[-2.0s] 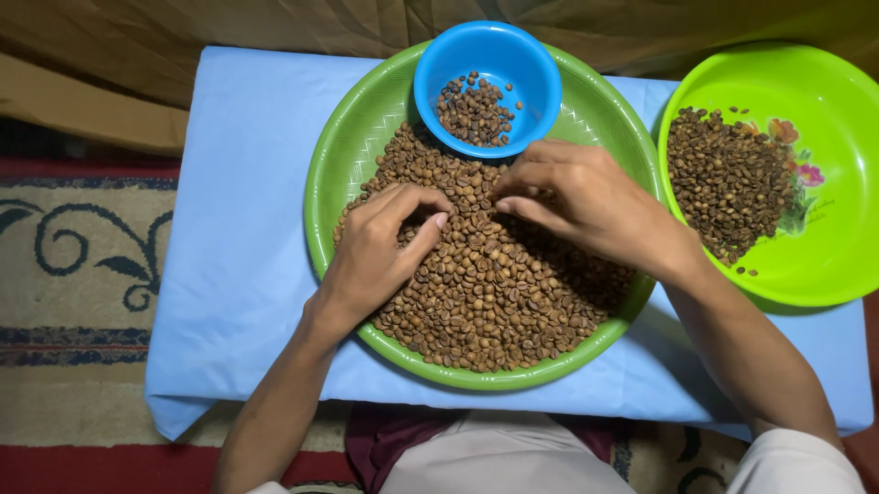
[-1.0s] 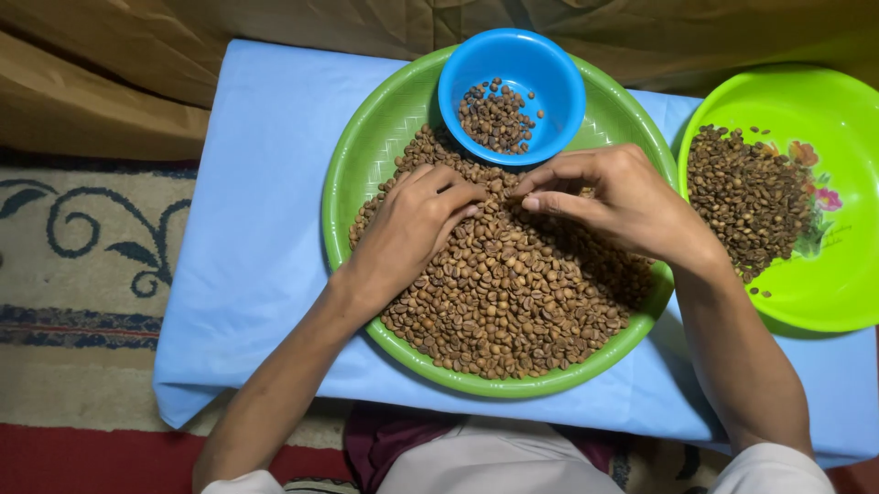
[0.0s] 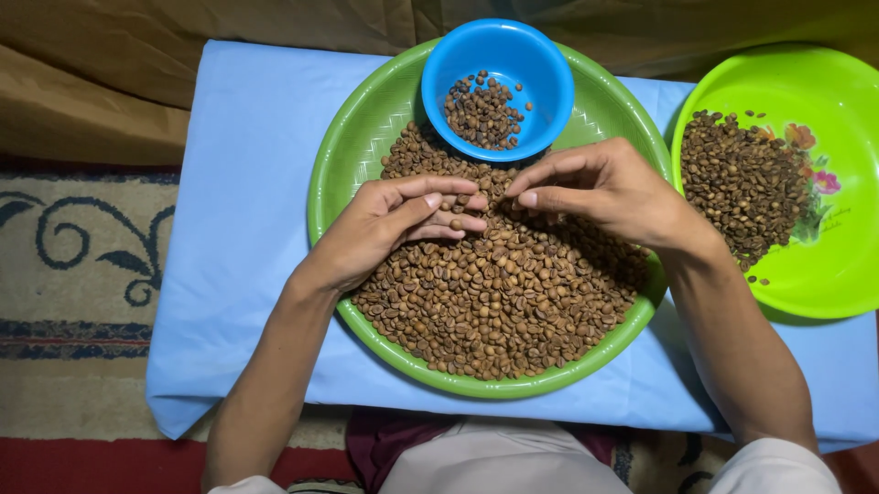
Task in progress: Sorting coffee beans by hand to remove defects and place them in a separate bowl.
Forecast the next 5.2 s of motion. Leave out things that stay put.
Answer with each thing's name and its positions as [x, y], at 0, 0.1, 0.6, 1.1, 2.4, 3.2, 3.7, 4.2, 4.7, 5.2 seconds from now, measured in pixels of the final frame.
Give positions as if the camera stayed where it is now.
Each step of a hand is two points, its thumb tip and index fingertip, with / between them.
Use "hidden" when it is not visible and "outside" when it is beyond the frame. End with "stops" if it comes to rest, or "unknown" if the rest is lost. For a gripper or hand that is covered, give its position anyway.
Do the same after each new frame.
left hand: [439, 201]/[479, 186] [439, 203]/[478, 185] [475, 220]/[484, 203] [488, 204]/[484, 196] [483, 186]/[489, 187] [496, 183]/[498, 186] [499, 169]/[505, 158] [496, 185]/[505, 171] [470, 173]/[471, 169] [444, 171]/[458, 170]
right hand: [525, 201]/[509, 190] [526, 206]/[509, 191] [532, 202]/[520, 189] [528, 207]/[523, 189] [533, 201]/[521, 184] [544, 180]/[540, 179] [545, 199]/[536, 181] [547, 195]/[534, 187] [538, 180]/[528, 179] [518, 169]/[513, 162]

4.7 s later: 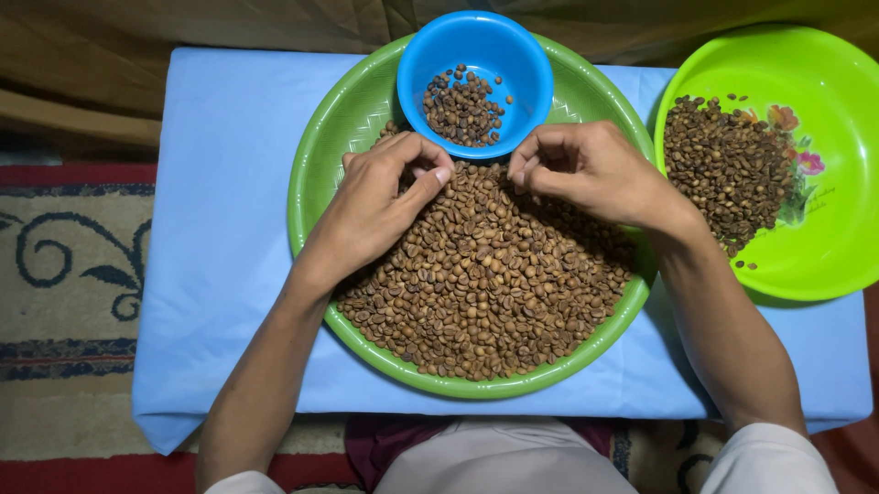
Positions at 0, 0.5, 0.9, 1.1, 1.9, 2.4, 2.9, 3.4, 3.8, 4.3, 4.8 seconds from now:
left hand: [449, 172]/[450, 167] [422, 171]/[437, 169] [459, 224]/[463, 194] [463, 236]/[477, 221] [440, 200]/[473, 205] [440, 215]/[473, 204] [450, 232]/[468, 200] [458, 244]/[474, 208] [465, 256]/[482, 226] [483, 109]/[468, 111] [600, 313]/[596, 228]
right hand: [519, 175]/[509, 175] [498, 165]/[493, 158] [477, 229]/[471, 225] [501, 225]/[488, 212] [525, 219]/[489, 201] [525, 219]/[489, 194] [526, 228]/[488, 194] [518, 240]/[492, 197] [510, 255]/[496, 241] [624, 195]/[616, 179] [608, 296]/[615, 266]

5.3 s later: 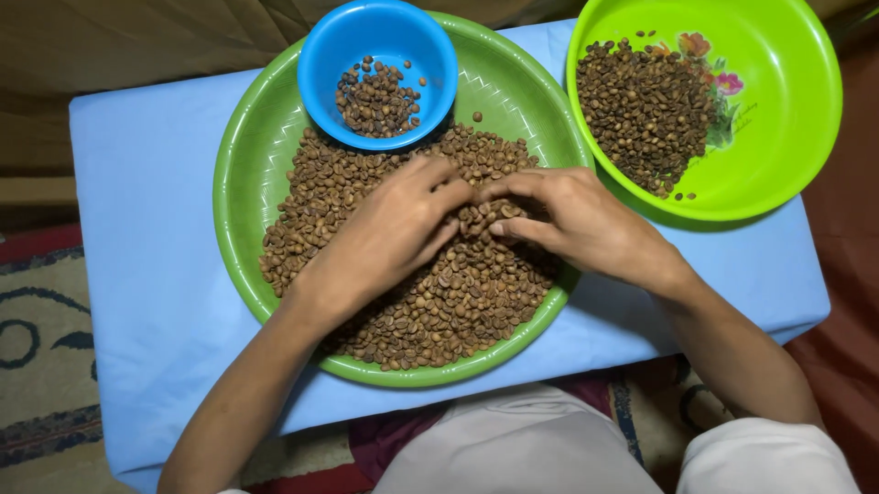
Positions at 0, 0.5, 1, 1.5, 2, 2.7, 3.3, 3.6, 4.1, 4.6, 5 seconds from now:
left hand: [453, 216]/[476, 196] [378, 202]/[414, 179] [351, 195]/[413, 180] [354, 205]/[410, 178] [381, 217]/[412, 180] [401, 216]/[416, 190] [400, 212]/[415, 203] [393, 211]/[406, 201] [384, 210]/[393, 191] [371, 196]/[378, 180] [377, 196]/[383, 179]
right hand: [494, 222]/[482, 199] [469, 211]/[430, 179] [484, 209]/[435, 177] [477, 216]/[434, 180] [466, 213]/[435, 180] [467, 200]/[440, 176] [424, 245]/[413, 224] [423, 247]/[413, 223] [429, 229]/[421, 212] [439, 209]/[445, 209] [436, 209]/[455, 221]

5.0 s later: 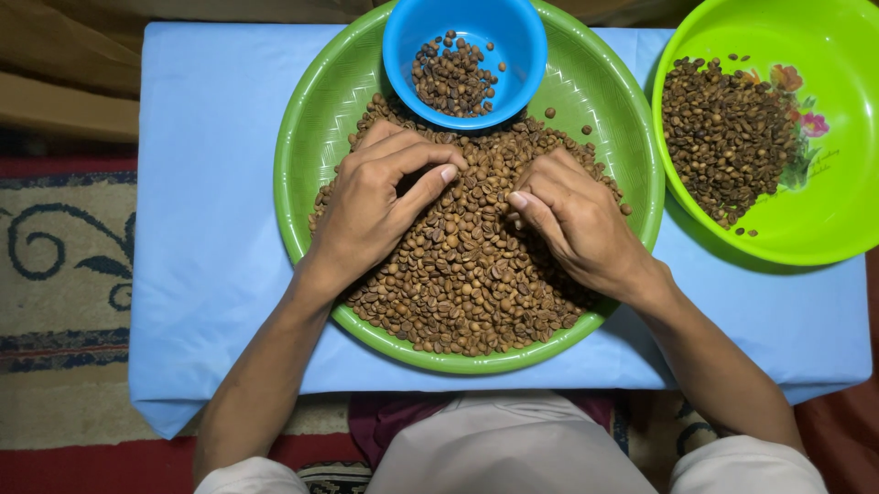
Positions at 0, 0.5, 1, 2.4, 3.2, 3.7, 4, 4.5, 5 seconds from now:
left hand: [455, 174]/[462, 158] [449, 160]/[459, 149] [435, 123]/[441, 113] [346, 281]/[355, 250] [444, 235]/[453, 218] [462, 222]/[468, 176] [465, 221]/[473, 188] [461, 169]/[479, 150] [565, 234]/[572, 213]
right hand: [512, 198]/[524, 214] [470, 263]/[463, 238] [507, 100]/[508, 93] [479, 219]/[469, 206] [538, 211]/[525, 193] [528, 225]/[518, 207] [535, 213]/[525, 207] [481, 81]/[483, 61] [630, 278]/[618, 237]

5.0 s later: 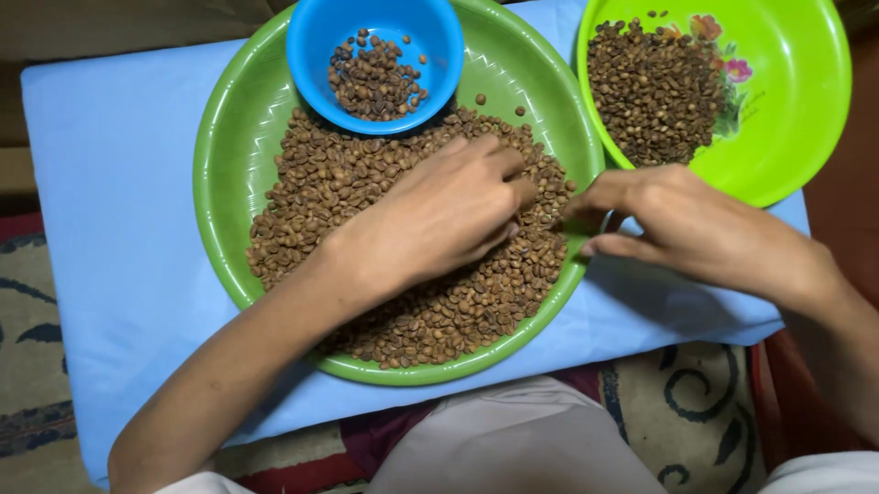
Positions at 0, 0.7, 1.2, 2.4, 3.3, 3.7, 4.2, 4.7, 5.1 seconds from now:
small handful of coffee beans: hidden hidden [515, 213] [536, 197] hidden hidden hidden hidden hidden
left hand: [511, 224]/[514, 201] [496, 216]/[521, 210] [451, 181]/[471, 164] [447, 184]/[467, 180] [455, 190]/[457, 172] [457, 191]/[461, 176] [456, 191]/[460, 177] [451, 184]/[466, 171] [450, 184]/[465, 170]
right hand: [582, 258]/[565, 218] [541, 254]/[533, 239] [535, 214]/[488, 175] [557, 191]/[516, 154] [551, 254]/[538, 224] [528, 248]/[512, 229] [553, 197]/[518, 166] [558, 202]/[519, 165] [542, 203]/[515, 180]

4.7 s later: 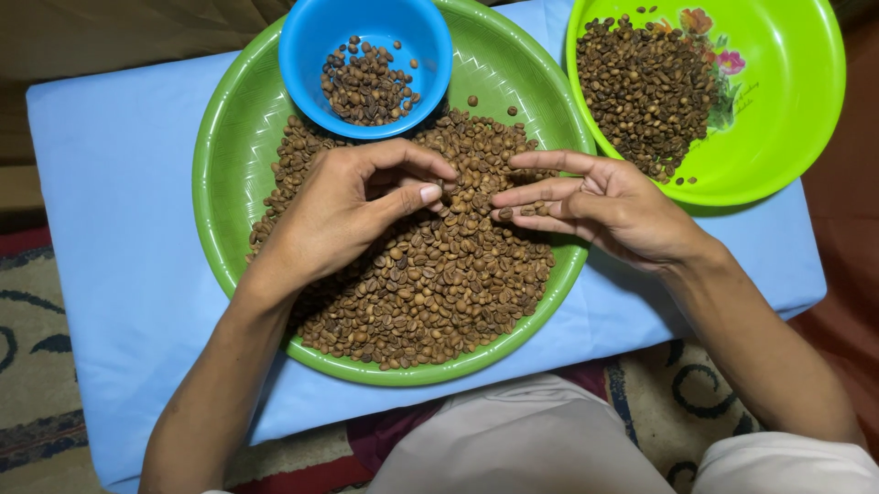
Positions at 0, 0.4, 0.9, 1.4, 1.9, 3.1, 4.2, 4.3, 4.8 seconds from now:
dark coffee bean: [449, 188] [448, 188] [422, 151] hidden hidden hidden hidden hidden hidden
left hand: [441, 189]/[456, 176] [440, 188]/[455, 175] [412, 162]/[426, 141] [404, 79]/[403, 55] [499, 135]/[481, 123] [421, 138]/[408, 200] [402, 178]/[456, 183] [401, 177]/[454, 182] [394, 174]/[427, 169]
right hand: [550, 203]/[511, 167] [534, 205]/[508, 182] [562, 153]/[514, 157] [507, 139]/[499, 104] [505, 182]/[503, 166] [487, 182]/[435, 169] [494, 163]/[442, 152] [495, 163]/[441, 153] [493, 181]/[438, 173]

